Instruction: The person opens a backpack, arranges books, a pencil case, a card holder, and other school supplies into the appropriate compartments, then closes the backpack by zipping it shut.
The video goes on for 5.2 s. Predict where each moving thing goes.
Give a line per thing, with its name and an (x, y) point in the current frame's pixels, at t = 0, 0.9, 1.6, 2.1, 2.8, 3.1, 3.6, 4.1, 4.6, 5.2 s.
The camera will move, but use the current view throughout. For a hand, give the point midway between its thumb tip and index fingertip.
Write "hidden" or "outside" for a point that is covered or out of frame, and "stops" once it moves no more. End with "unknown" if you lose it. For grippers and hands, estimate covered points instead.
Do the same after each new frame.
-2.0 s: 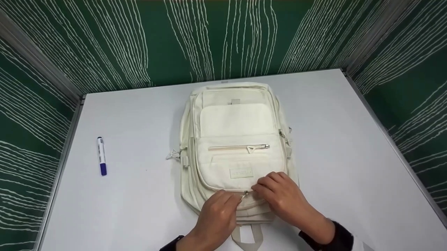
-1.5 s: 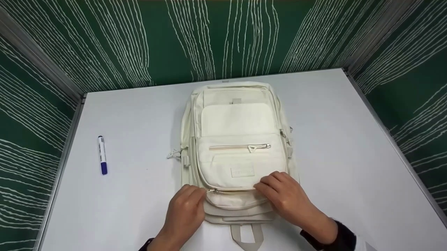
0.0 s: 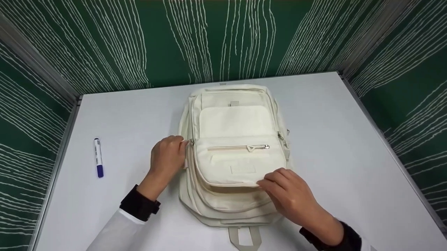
white marker with blue cap: (98, 158) (98, 156) (98, 148) (141, 149) (225, 189) (213, 177) hidden hidden hidden hidden
left hand: (193, 141) (112, 165) (108, 166) (147, 151) (217, 182) (230, 175) (245, 159) (240, 159) (204, 180) (197, 143)
right hand: (269, 183) (270, 175) (270, 172) (271, 164) (274, 157) (273, 160) (273, 165) (272, 167) (270, 172) (268, 182)

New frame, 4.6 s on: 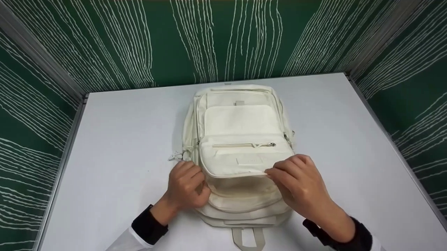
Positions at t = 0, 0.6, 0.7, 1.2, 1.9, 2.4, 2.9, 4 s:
left hand: (208, 180) (202, 143) (204, 143) (204, 149) (204, 167) (211, 187) (235, 207) (266, 211)
right hand: (276, 173) (273, 183) (272, 185) (270, 192) (266, 192) (266, 192) (266, 190) (262, 198)

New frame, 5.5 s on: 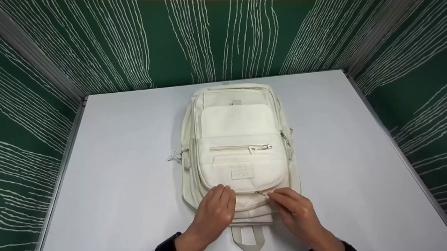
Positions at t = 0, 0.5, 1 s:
right hand: (280, 196) (304, 179) unknown

